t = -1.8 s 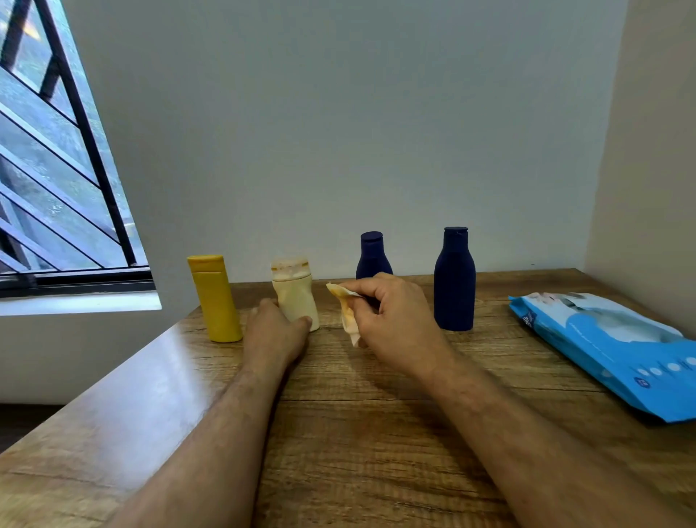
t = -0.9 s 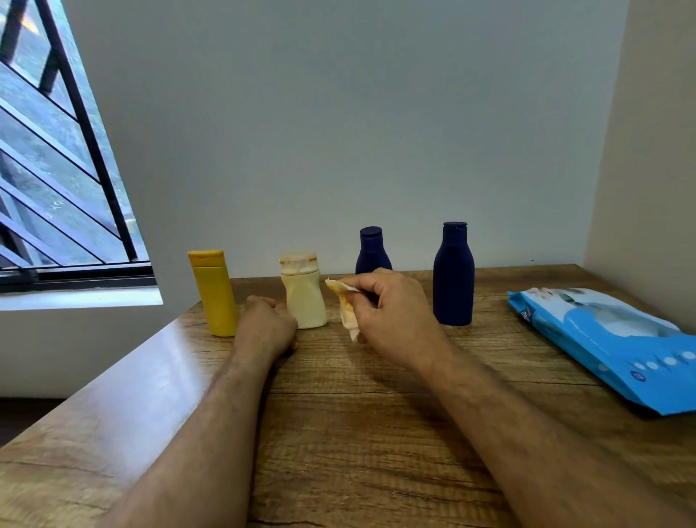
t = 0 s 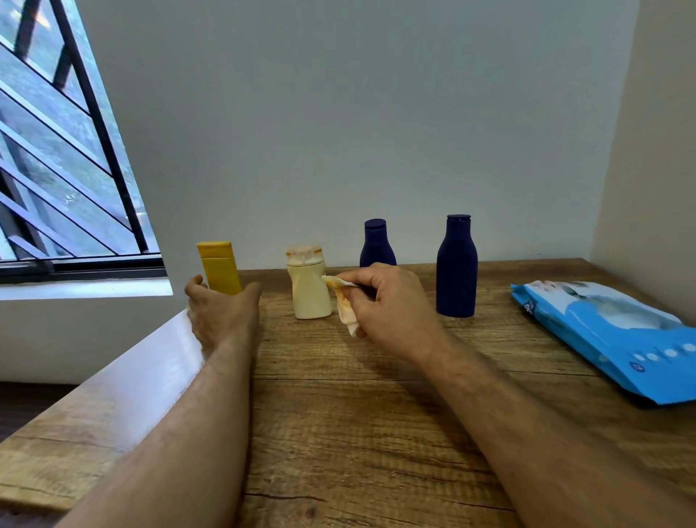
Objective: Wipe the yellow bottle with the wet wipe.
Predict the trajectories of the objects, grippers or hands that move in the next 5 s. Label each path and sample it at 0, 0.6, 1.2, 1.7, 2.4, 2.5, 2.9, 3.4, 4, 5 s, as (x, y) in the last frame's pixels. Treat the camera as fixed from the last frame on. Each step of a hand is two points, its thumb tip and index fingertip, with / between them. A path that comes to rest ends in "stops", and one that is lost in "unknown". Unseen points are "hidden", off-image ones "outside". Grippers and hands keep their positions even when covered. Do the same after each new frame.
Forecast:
yellow bottle: (222, 274) (306, 277) (314, 298) (318, 310) (318, 312) (315, 299) (321, 318) (319, 302) (322, 307) (321, 309)
stained wet wipe: (344, 303) (349, 268) (324, 317) (335, 264) (321, 266) (298, 311) (322, 276) (304, 342) (305, 316) (327, 273)
left hand: (253, 282)/(200, 275) (327, 281)/(305, 266) (292, 269)/(339, 287) (310, 274)/(348, 291) (313, 274)/(350, 288) (306, 275)/(346, 290) (318, 277)/(354, 290) (307, 276)/(350, 291) (317, 283)/(350, 293) (303, 273)/(339, 305)
right hand: (345, 284)/(330, 269) (360, 259)/(343, 241) (321, 314)/(312, 308) (341, 268)/(337, 252) (334, 276)/(325, 259) (311, 314)/(299, 302) (331, 278)/(327, 264) (313, 335)/(300, 332) (322, 315)/(306, 313) (341, 265)/(331, 252)

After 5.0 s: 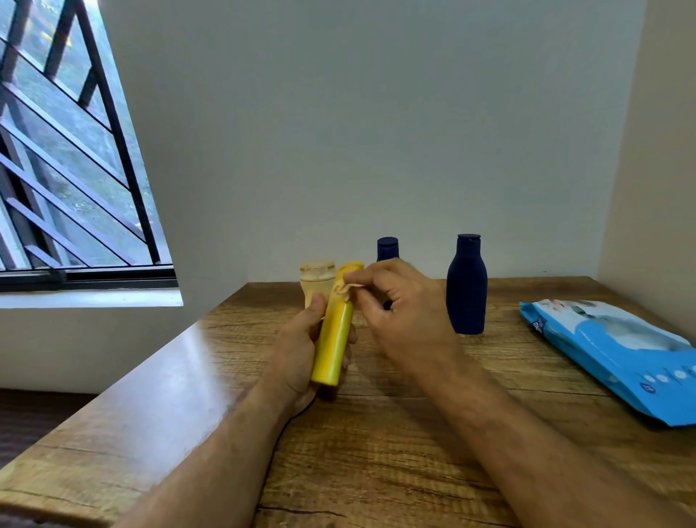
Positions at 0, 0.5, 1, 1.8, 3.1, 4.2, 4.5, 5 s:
yellow bottle: (335, 324) (312, 310) (317, 312) (322, 310) (322, 312) (326, 319) (319, 309) (317, 312)
stained wet wipe: (344, 290) (300, 361) (312, 369) (309, 359) (307, 342) (327, 342) (330, 325) (321, 365)
left hand: (319, 288)/(352, 320) (304, 281)/(340, 298) (314, 284)/(330, 307) (302, 278)/(347, 296) (312, 284)/(350, 301) (310, 288)/(351, 301) (310, 278)/(348, 293) (300, 275)/(339, 286)
right hand: (357, 282)/(347, 269) (305, 354)/(290, 349) (309, 364)/(302, 355) (318, 348)/(306, 344) (315, 337)/(310, 331) (334, 332)/(317, 332) (333, 314)/(326, 313) (328, 352)/(317, 353)

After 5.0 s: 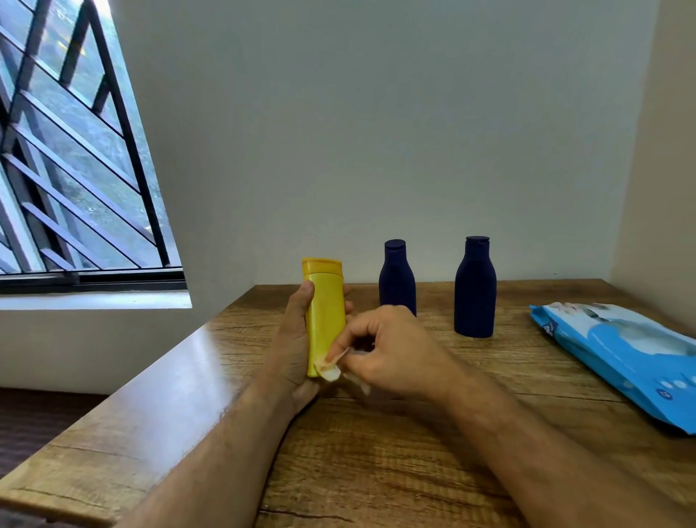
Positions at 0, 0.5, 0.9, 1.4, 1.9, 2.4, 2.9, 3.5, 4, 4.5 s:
yellow bottle: (325, 316) (318, 320) (329, 307) (335, 308) (333, 308) (333, 317) (339, 318) (306, 307) (340, 321) (349, 325)
stained wet wipe: (329, 369) (376, 300) (386, 289) (334, 322) (337, 314) (335, 315) (342, 299) (380, 296) (363, 304) (365, 291)
left hand: (308, 279)/(348, 290) (303, 292)/(339, 296) (335, 323)/(343, 296) (350, 322)/(352, 301) (346, 320)/(348, 302) (341, 323)/(350, 305) (340, 328)/(352, 304) (316, 295)/(307, 301) (306, 305)/(333, 290) (373, 337)/(339, 307)
right hand: (337, 355)/(326, 357) (375, 283)/(374, 275) (387, 268)/(385, 260) (345, 326)/(335, 309) (344, 317)/(335, 305) (345, 314)/(336, 302) (355, 301)/(344, 293) (384, 286)/(380, 271) (367, 297)/(357, 289) (371, 292)/(363, 287)

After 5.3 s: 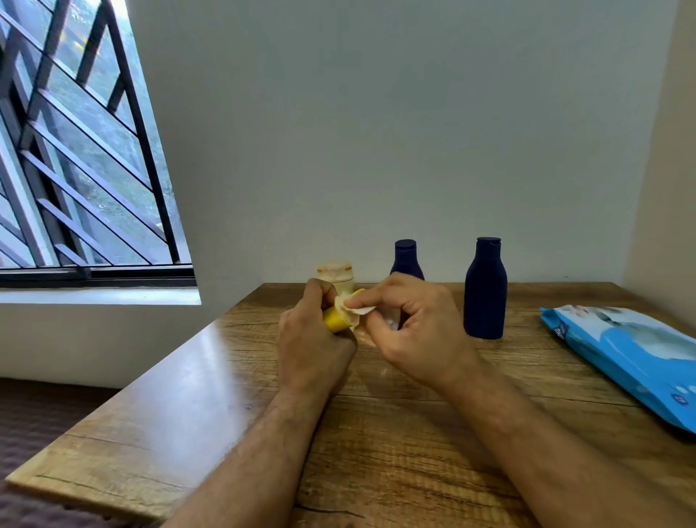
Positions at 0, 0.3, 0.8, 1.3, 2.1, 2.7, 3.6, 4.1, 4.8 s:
yellow bottle: (337, 317) (340, 313) (349, 316) (356, 318) (342, 314) (343, 312) (343, 317) (350, 315) (353, 300)
stained wet wipe: (353, 308) (364, 305) (368, 307) (373, 306) (348, 313) (365, 312) (366, 309) (378, 313) (382, 289)
left hand: (350, 326)/(339, 302) (347, 325)/(339, 304) (348, 331)/(343, 309) (352, 331)/(348, 310) (341, 324)/(340, 306) (345, 318)/(343, 304) (345, 320)/(344, 303) (349, 326)/(348, 306) (364, 314)/(349, 290)
right hand: (360, 309)/(348, 297) (364, 306)/(355, 296) (364, 307)/(362, 298) (367, 297)/(366, 292) (347, 306)/(340, 298) (355, 306)/(348, 300) (352, 302)/(345, 293) (361, 308)/(354, 302) (371, 283)/(367, 277)

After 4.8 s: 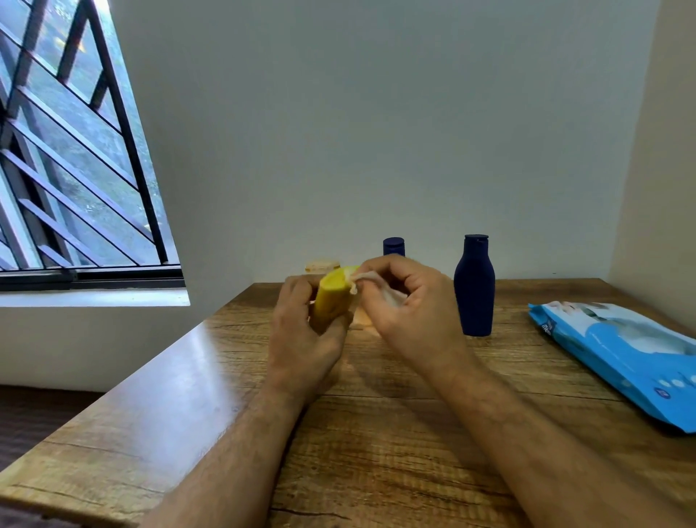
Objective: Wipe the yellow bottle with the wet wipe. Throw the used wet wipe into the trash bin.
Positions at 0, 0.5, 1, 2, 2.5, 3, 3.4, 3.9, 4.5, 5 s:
yellow bottle: (333, 296) (362, 314) (342, 285) (275, 291) (267, 290) (274, 293) (268, 279) (268, 279) hidden hidden
stained wet wipe: (370, 286) (379, 285) (380, 293) (356, 333) (361, 333) (366, 337) (367, 341) (195, 349) outside outside
left hand: (352, 312)/(337, 288) (321, 310)/(339, 283) (368, 309)/(345, 283) (295, 310)/(258, 295) (288, 315)/(250, 302) (291, 331)/(253, 312) (296, 340)/(253, 317) (118, 409)/(91, 353) outside outside
right hand: (358, 280)/(354, 274) (369, 283)/(362, 283) (365, 285)/(357, 281) (343, 318)/(337, 314) (349, 317)/(342, 314) (354, 320)/(348, 315) (353, 323)/(349, 314) (184, 329)/(181, 324) outside outside

